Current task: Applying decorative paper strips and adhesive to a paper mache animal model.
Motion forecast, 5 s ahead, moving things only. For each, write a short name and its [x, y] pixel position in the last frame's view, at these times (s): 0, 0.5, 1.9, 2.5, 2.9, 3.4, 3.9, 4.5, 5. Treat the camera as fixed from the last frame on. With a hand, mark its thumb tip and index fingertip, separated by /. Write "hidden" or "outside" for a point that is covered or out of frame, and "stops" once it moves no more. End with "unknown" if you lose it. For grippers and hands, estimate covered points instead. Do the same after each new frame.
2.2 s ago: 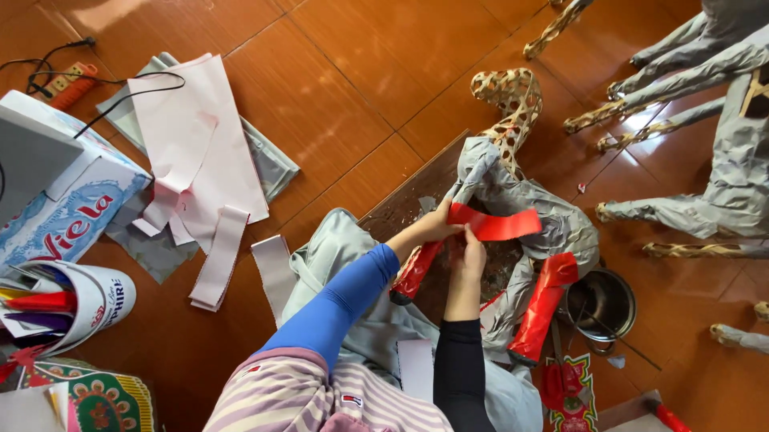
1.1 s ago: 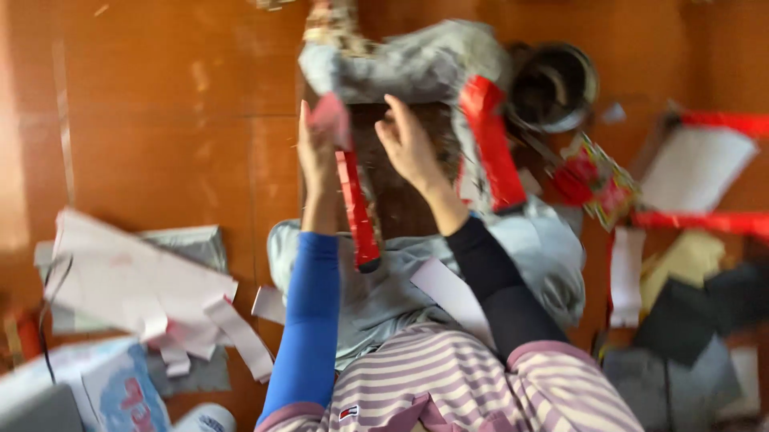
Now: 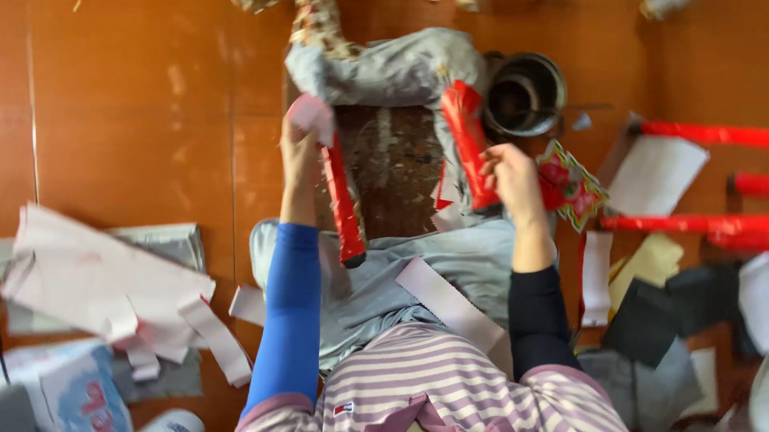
paper mache animal model: [384, 72] [379, 74] [379, 74] [383, 59] [380, 66] [377, 86] [380, 113] [340, 65] [233, 116]
red paper strip with white back: [312, 118] [316, 119] [342, 121] [327, 126] [321, 124] [323, 148] [328, 159] [376, 73] [335, 166]
left hand: [317, 127]/[303, 101] [320, 135]/[309, 104] [320, 119]/[314, 111] [337, 132]/[298, 107] [333, 122]/[294, 94] [298, 111]/[303, 102] [322, 156]/[288, 145] [245, 216]/[303, 209] [329, 201]/[327, 185]
right hand: [498, 166]/[484, 157] [375, 170]/[366, 160] [342, 127]/[338, 127] [312, 108]/[316, 114] [321, 104]/[310, 112] [336, 211]/[319, 224] [327, 240]/[333, 215] [436, 207]/[390, 191] [516, 233]/[525, 220]

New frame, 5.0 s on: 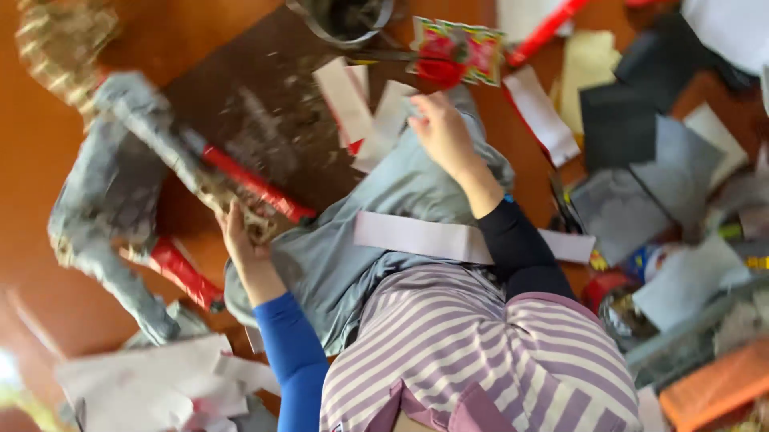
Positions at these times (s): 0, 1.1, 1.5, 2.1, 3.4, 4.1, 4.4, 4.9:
paper mache animal model: [111, 180] [97, 206] stops
red paper strip with white back: [226, 166] [211, 181] [211, 181] [211, 181] hidden hidden hidden hidden
black paper sheet: [661, 58] [661, 58] [644, 78] [639, 102] [329, 242] [295, 227] [286, 223] [245, 233]
left hand: [230, 201]/[224, 188] [243, 243]/[251, 235] [246, 239]/[250, 234] [257, 236]/[258, 229] [316, 247]/[296, 223] [288, 237]/[306, 223] [278, 235]/[295, 217] [279, 235]/[282, 221]
right hand: [411, 121]/[411, 103] [583, 90]/[602, 70] [584, 101]/[591, 94] [586, 105]/[588, 107] [349, 222]/[341, 216] [320, 203]/[305, 177] [318, 187]/[300, 156] [274, 208]/[276, 200]

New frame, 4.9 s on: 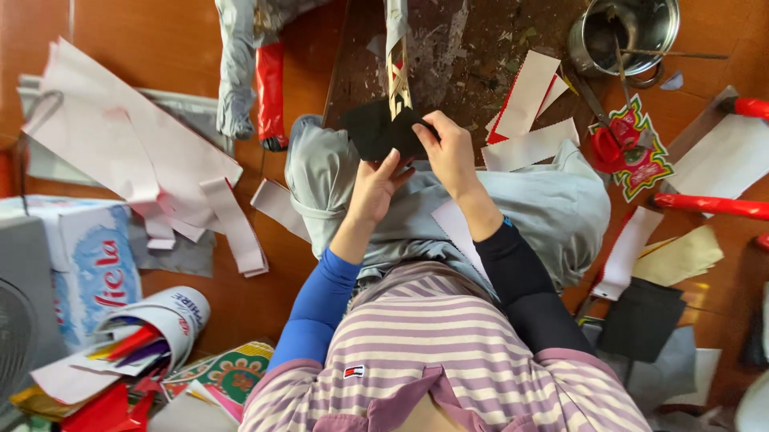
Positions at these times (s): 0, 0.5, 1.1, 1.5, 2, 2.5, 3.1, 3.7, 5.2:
paper mache animal model: [394, 30] [394, 30] [392, 39] [387, 45] [392, 38] [393, 38] [392, 25] [397, 44] outside
black paper sheet: [382, 130] [385, 127] [403, 149] [413, 146] [414, 137] [404, 131] [394, 144] [391, 132] [394, 152]
red paper strip with white back: [457, 234] [457, 234] [457, 234] [457, 234] [457, 234] [457, 234] [457, 234] [485, 234] [579, 52]
left hand: [387, 150]/[393, 138] [392, 129]/[383, 119] [389, 103]/[371, 91] [410, 126]/[386, 91] [413, 120]/[397, 94] [383, 98]/[404, 97] [366, 103]/[396, 95] [406, 122]/[399, 116] [410, 142]/[407, 133]
right hand: [416, 126]/[422, 121] [404, 111]/[415, 112] [393, 116]/[403, 117] [462, 119]/[454, 125] [405, 138]/[388, 132] [395, 109]/[425, 80] [356, 80]/[378, 28] [469, 225]/[486, 221] [579, 5]/outside

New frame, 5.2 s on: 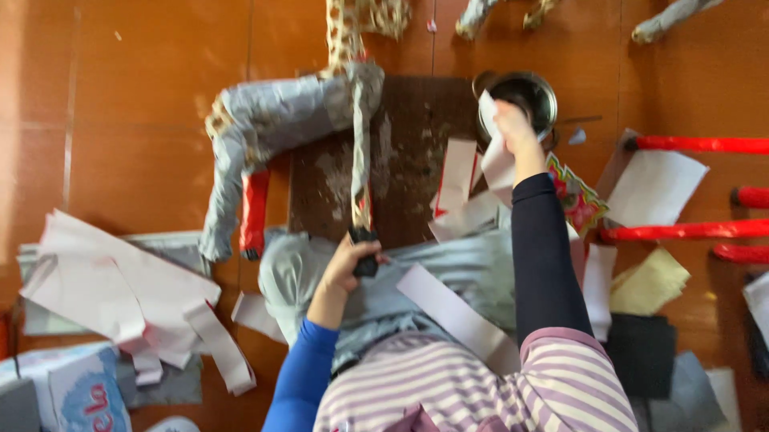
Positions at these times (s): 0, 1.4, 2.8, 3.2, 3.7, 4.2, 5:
paper mache animal model: [294, 114] [376, 167] [376, 161] [377, 161] [371, 164] [373, 140] [376, 145]
black paper sheet: [364, 252] [384, 261] hidden [390, 258] [380, 263] stops
red paper strip with white back: [496, 150] [409, 233] [430, 232] [421, 230] [315, 199] [387, 181] [380, 200]
left hand: [376, 242]/[373, 235] [355, 238]/[361, 245] [390, 239]/[370, 216] [378, 238]/[366, 222] [321, 180]/[287, 161] [420, 202]/[407, 168] [391, 230]/[378, 218]
right hand: [492, 116]/[487, 101] [410, 243]/[406, 241] [371, 219]/[369, 223] [371, 214]/[368, 218] [366, 229]/[380, 197] [378, 228]/[381, 210] [404, 228]/[399, 241]

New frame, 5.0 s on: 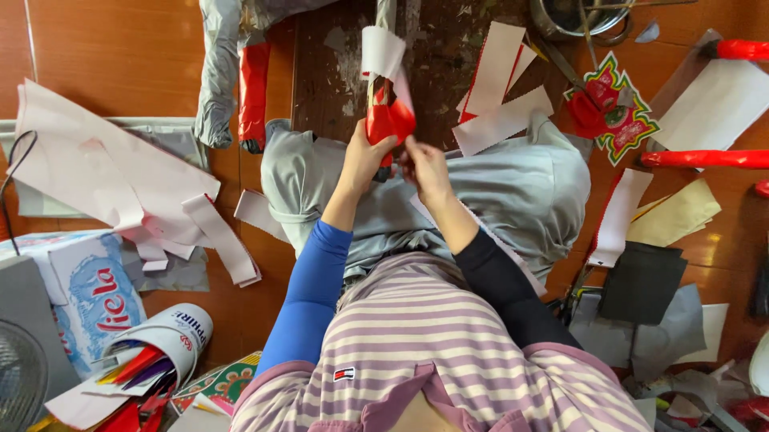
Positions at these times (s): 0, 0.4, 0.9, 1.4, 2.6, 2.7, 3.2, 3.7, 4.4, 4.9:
paper mache animal model: [384, 18] [385, 20] [390, 18] [277, 6] outside outside outside outside outside outside
black paper sheet: [383, 173] [383, 171] [383, 178] hidden [377, 183] [381, 185] [370, 190] [363, 192] [370, 196] [374, 202]
red paper strip with white back: [389, 96] [375, 98] [358, 85] [377, 26] [367, 114] [373, 115] outside [406, 85] [374, 101] [352, 47]
left hand: [395, 137]/[380, 120] [389, 123]/[388, 106] [357, 113]/[301, 86] [429, 41]/[444, 5] [398, 128]/[364, 82] [401, 134]/[358, 76] [392, 21]/outside [391, 96]/[368, 70] [395, 116]/[361, 62] [334, 19]/outside
right hand: [409, 134]/[402, 150] [374, 107]/[367, 112] [377, 116]/[374, 102] [362, 117]/[389, 81] [369, 92]/[362, 88] [369, 92]/[365, 84] [364, 107]/[377, 87] [402, 94]/[395, 99] [368, 66]/[365, 66] [372, 58]/[389, 41]

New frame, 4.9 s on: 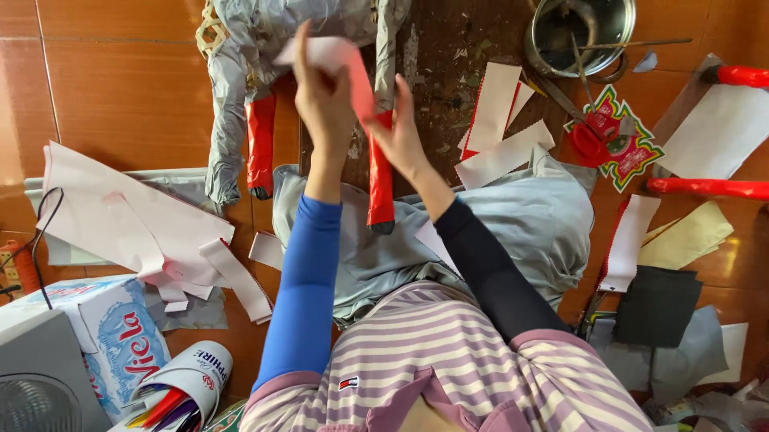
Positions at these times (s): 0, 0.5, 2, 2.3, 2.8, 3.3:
paper mache animal model: [312, 26] [306, 25] [299, 12] [262, 23] [227, 34] [255, 22]
black paper sheet: [381, 227] [376, 220] [384, 217] [367, 217] [341, 206] [370, 198]
red paper strip with white back: [358, 90] [403, 90] [380, 96] [358, 116] [339, 154] [368, 131]
wooden glue applicator stick: [579, 67] [579, 67] [579, 67] [542, 59] [492, 48] hidden
left hand: [341, 68]/[302, 28] [370, 92]/[378, 91] [365, 61]/[327, 25] [355, 58]/[351, 50] [329, 51]/[331, 41] [356, 33]/[349, 30]
right hand: [375, 99]/[391, 83] [408, 94]/[403, 106] [389, 96]/[408, 72] [515, 61]/[534, 40] [517, 54]/[522, 49] [466, 105]/[464, 85]

